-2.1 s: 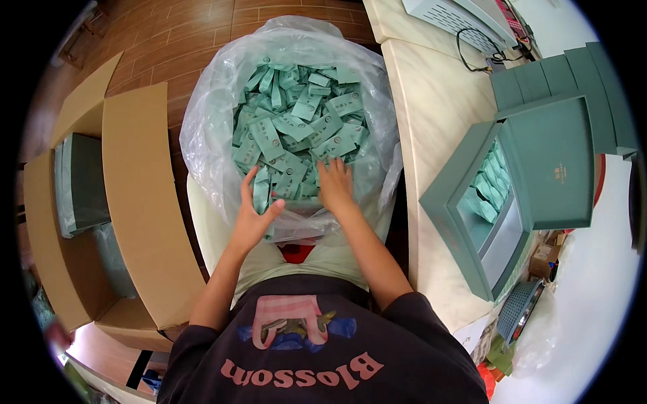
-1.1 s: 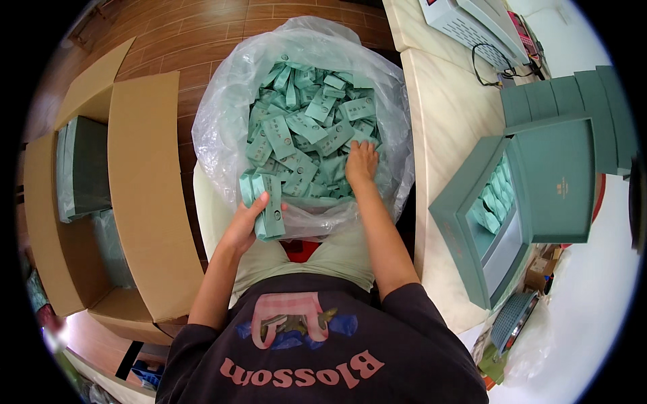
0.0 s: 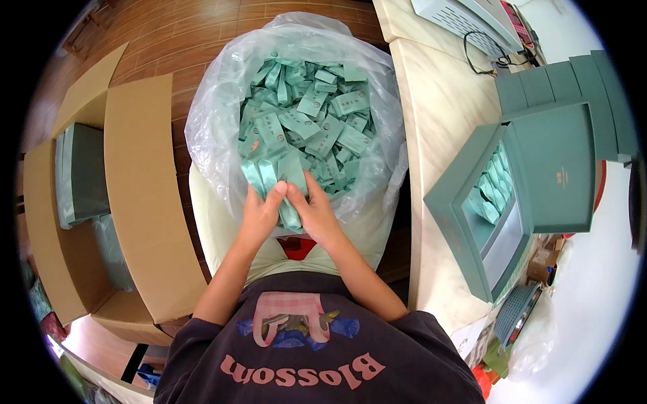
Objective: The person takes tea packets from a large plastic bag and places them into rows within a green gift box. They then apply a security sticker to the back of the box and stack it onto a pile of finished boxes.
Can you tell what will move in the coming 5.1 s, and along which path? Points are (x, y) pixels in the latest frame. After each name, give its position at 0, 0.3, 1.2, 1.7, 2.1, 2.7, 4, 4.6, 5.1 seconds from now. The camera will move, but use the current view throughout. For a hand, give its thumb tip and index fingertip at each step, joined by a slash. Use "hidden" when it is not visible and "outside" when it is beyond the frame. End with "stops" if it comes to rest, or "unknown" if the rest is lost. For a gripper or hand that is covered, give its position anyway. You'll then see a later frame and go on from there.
bunch of green tea packets: (276, 184) (265, 177) (268, 181) (473, 258) (475, 212) stops
small bunch of green tea packets: hidden hidden hidden hidden hidden hidden (310, 166) (310, 170) (409, 207)
left hand: (281, 181)/(265, 158) (245, 168)/(274, 163) (236, 167)/(267, 164) (323, 213)/(337, 206) (320, 211)/(327, 209) (283, 178)/(289, 177) (276, 138)/(265, 113) (306, 162)/(304, 144) (407, 206)/(407, 151)
right hand: (288, 186)/(287, 171) (274, 195)/(283, 163) (278, 228)/(300, 194) (470, 292)/(488, 246) (469, 225)/(498, 200) (486, 226)/(500, 210) (325, 159)/(325, 154) (315, 165)/(319, 146) (411, 226)/(420, 203)

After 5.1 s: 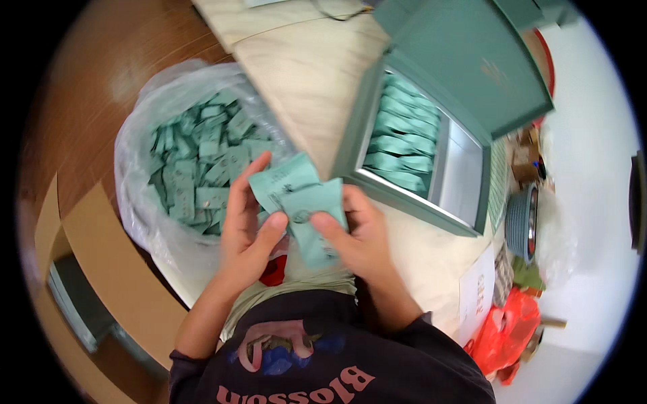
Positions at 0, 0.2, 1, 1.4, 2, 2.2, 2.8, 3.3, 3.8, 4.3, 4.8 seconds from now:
small bunch of green tea packets: (300, 204) (447, 182) (389, 171) (400, 178) stops
left hand: (282, 210)/(262, 155) (366, 197)/(379, 143) (369, 142)/(398, 120) (388, 180)/(410, 154) (405, 180)/(420, 142) (397, 184)/(410, 143) (407, 162)/(411, 124) (373, 121)/(381, 113) (375, 103)/(387, 88) (183, 176)/(179, 169) (168, 116)/(144, 133)
right hand: (313, 220)/(317, 191) (453, 193)/(458, 173) (402, 179)/(411, 169) (407, 192)/(416, 166) (420, 179)/(423, 172) (421, 176)/(421, 170) (437, 161)/(437, 143) (385, 154)/(395, 112) (406, 134)/(421, 102) (409, 227)/(405, 212) (320, 243)/(312, 230)

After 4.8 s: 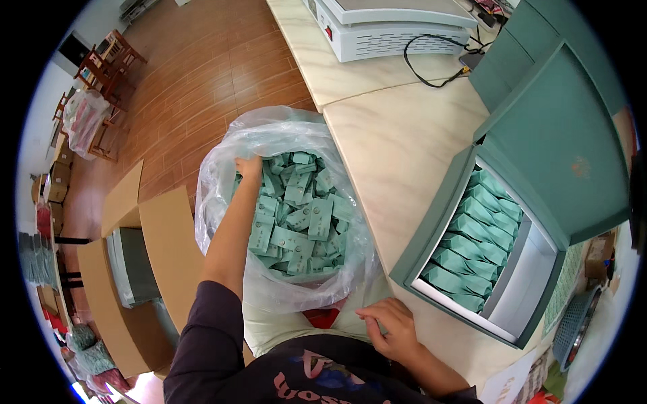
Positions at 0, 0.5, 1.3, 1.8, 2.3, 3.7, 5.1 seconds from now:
green tea packet: hidden hidden (343, 292) (522, 274) (500, 281) (494, 288) (494, 288)
green tea packet: hidden hidden hidden (314, 208) (307, 222) (530, 234) (519, 229)
left hand: (261, 148)/(235, 156) (236, 145)/(235, 149) (323, 212)/(320, 210) (320, 225)/(307, 220) (297, 234)/(314, 224) (333, 295)/(341, 284) (322, 298)/(329, 285)
right hand: (365, 321)/(361, 311) (351, 323)/(344, 311) (344, 314)/(358, 289) (521, 282)/(546, 260) (500, 276)/(507, 281) (525, 254)/(527, 266) (515, 239)/(518, 246)

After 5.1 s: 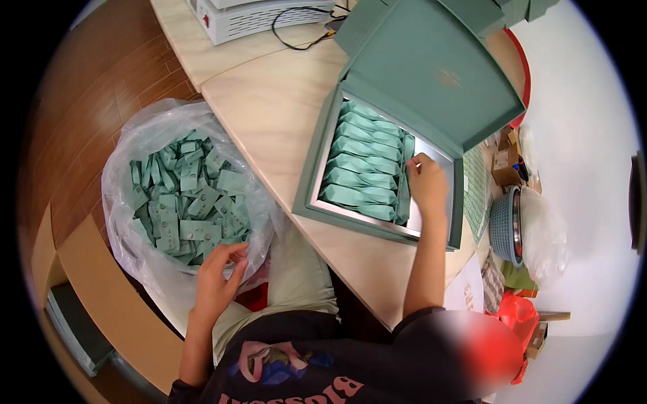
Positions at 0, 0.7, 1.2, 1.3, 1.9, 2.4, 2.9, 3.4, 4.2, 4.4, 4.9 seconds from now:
bunch of green tea packets: hidden hidden (181, 219) (178, 219) (198, 205) (193, 248) (196, 274) (172, 285) (202, 268) (195, 269) (410, 243)
left hand: (244, 264)/(245, 248) (172, 250)/(155, 243) (195, 241)/(176, 237) (193, 240)/(179, 236) (183, 260)/(181, 257) (167, 263)/(166, 241) (205, 280)/(182, 253) (175, 282)/(158, 270) (198, 264)/(186, 247) (202, 267)/(176, 244) (305, 319)/(271, 229)
right hand: (408, 161)/(413, 167) (194, 230)/(199, 213) (172, 206)/(195, 187) (171, 204)/(187, 191) (218, 199)/(214, 194) (219, 237)/(217, 229) (213, 279)/(222, 289) (223, 233)/(227, 223) (200, 243)/(198, 227) (207, 249)/(207, 231) (409, 270)/(412, 229)

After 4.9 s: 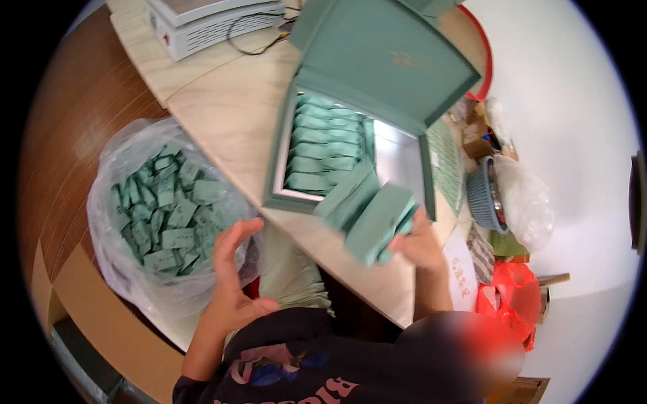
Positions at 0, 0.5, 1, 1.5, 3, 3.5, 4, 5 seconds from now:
bunch of green tea packets: (368, 212) (392, 144) stops
bunch of green tea packets: hidden hidden hidden hidden (179, 263) (195, 272) (189, 271) (192, 265)
left hand: (283, 305)/(238, 221) (246, 274)/(244, 257) (227, 267)/(226, 254) (209, 283)/(203, 273) (163, 263)/(168, 253) (181, 261)/(179, 260) (170, 262)/(173, 257) (178, 265)/(160, 252)
right hand: (378, 242)/(376, 203) (391, 160)/(408, 135) (414, 193)/(422, 176) (197, 208)/(198, 193) (183, 262)/(190, 255) (225, 215)/(219, 213) (203, 255)/(193, 252) (196, 254)/(201, 250)

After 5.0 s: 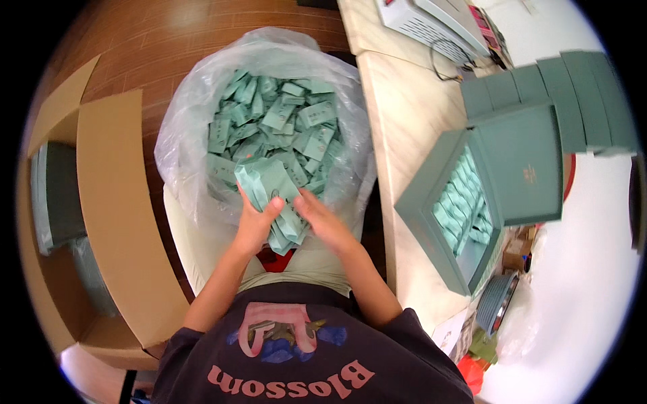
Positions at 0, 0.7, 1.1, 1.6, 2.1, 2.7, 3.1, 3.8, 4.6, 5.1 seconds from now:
bunch of green tea packets: (273, 200) (487, 264) (464, 233) (476, 246) stops
bunch of green tea packets: hidden hidden hidden hidden hidden (264, 79) (254, 131) (237, 171) (254, 216) (263, 215)
bunch of green tea packets: hidden hidden hidden hidden hidden hidden hidden (298, 179) (303, 193) (285, 193)
left hand: (280, 197)/(249, 165) (402, 290)/(421, 240) (376, 272)/(385, 231) (313, 231)/(315, 217) (242, 195)/(239, 182) (234, 201)/(236, 192) (233, 198)/(235, 189) (235, 178)/(219, 166) (246, 203)/(238, 179) (260, 201)/(274, 203)
right hand: (296, 197)/(289, 193) (478, 283)/(498, 274) (455, 243)/(490, 223) (474, 264)/(505, 247) (281, 132)/(289, 125) (240, 89)/(266, 70) (260, 136)/(271, 105) (299, 180)/(306, 168) (312, 180)/(301, 170) (292, 177)/(293, 170)

